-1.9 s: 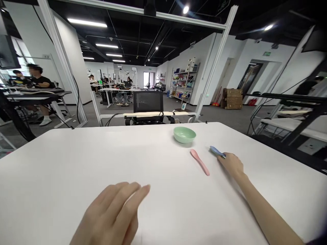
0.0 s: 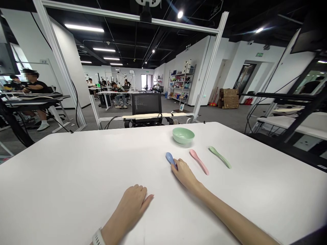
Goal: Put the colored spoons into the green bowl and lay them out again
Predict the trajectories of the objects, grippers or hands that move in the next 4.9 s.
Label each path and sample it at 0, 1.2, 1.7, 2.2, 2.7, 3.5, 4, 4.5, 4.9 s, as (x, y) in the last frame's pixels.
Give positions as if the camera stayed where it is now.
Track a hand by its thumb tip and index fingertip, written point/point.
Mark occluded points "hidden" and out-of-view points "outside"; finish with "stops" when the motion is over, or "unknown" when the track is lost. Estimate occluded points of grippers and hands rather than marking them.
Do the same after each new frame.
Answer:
blue plastic spoon: (172, 162) (172, 161) (172, 161) (174, 166) (174, 166) (174, 166) (174, 166) (178, 149) (184, 131)
left hand: (151, 193)/(144, 205) (150, 193)/(144, 206) (150, 193)/(143, 206) (105, 163)/(103, 166) (93, 169)/(91, 164) stops
right hand: (174, 164)/(172, 169) (173, 164)/(173, 170) (173, 164)/(173, 170) (195, 145)/(192, 142) (200, 154)/(195, 153) (200, 154)/(195, 153) (180, 156)/(178, 153) (179, 153)/(175, 149) (187, 132)/(186, 129)

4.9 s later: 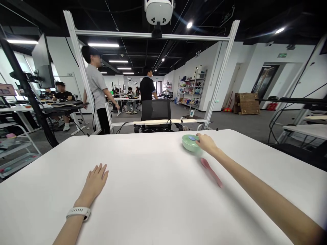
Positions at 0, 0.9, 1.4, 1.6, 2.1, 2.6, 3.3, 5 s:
blue plastic spoon: (195, 138) (196, 146) (196, 146) (196, 146) (197, 146) (199, 135) (220, 161) (184, 173)
right hand: (198, 140)/(197, 136) (216, 161)/(210, 158) (217, 166)/(209, 163) (214, 154)/(208, 151) (194, 142)/(195, 143) (199, 136)/(198, 135) (213, 167)/(218, 173) (189, 171)/(186, 167)

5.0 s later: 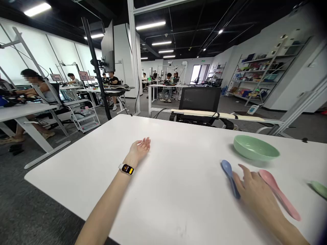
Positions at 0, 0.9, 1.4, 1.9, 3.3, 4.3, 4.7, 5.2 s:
pink plastic spoon: (279, 193) outside (295, 181) (283, 179) outside outside stops
green plastic spoon: (319, 189) (326, 191) (294, 183) (287, 182) (306, 189) stops
right hand: (237, 176)/(233, 171) outside (283, 185)/(295, 194) (276, 184)/(282, 191) (319, 184)/outside (264, 172)/(255, 164) (228, 186)/(222, 168) (227, 186)/(221, 169)

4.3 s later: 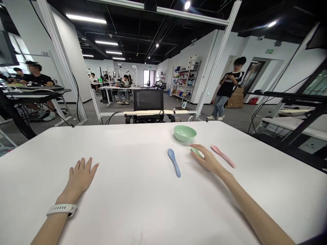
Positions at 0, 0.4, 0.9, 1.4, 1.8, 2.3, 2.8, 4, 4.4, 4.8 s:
blue plastic spoon: (174, 162) (174, 160) (174, 160) (174, 163) (174, 163) (174, 163) (174, 163) (173, 159) (186, 131) (185, 135)
right hand: (190, 151)/(187, 146) (173, 172)/(169, 158) (172, 173)/(168, 159) (186, 155)/(183, 147) (203, 151)/(197, 149) (204, 153)/(197, 152) (204, 153)/(198, 151) (173, 162)/(171, 155) (188, 134)/(187, 129) (184, 133)/(184, 131)

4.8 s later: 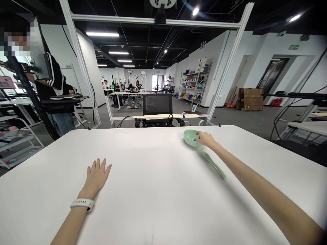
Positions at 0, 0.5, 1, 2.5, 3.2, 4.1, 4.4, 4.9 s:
blue plastic spoon: (196, 140) (199, 141) (199, 141) (223, 154) (193, 157) (203, 151) (209, 159) (209, 160)
green plastic spoon: (214, 165) (214, 165) (214, 165) (210, 161) (186, 163) (188, 168) stops
right hand: (194, 138)/(194, 135) (217, 150)/(211, 146) (218, 151)/(212, 149) (210, 162)/(215, 166) (188, 165)/(188, 169) (197, 159)/(198, 160) (213, 163)/(210, 158) (212, 164)/(208, 160)

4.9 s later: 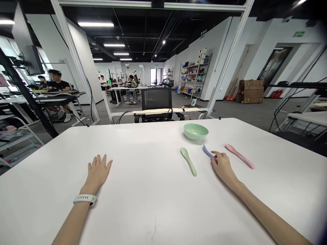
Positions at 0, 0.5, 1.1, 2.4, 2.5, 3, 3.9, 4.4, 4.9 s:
blue plastic spoon: (209, 153) (209, 154) (210, 154) (213, 159) (213, 159) (213, 159) (211, 152) (197, 129) (198, 135)
right hand: (212, 156)/(209, 153) (211, 156)/(209, 156) (211, 156)/(209, 156) (216, 151)/(209, 149) (215, 152)/(209, 150) (215, 152)/(209, 150) (210, 151)/(210, 150) (197, 131)/(198, 128) (201, 129)/(200, 128)

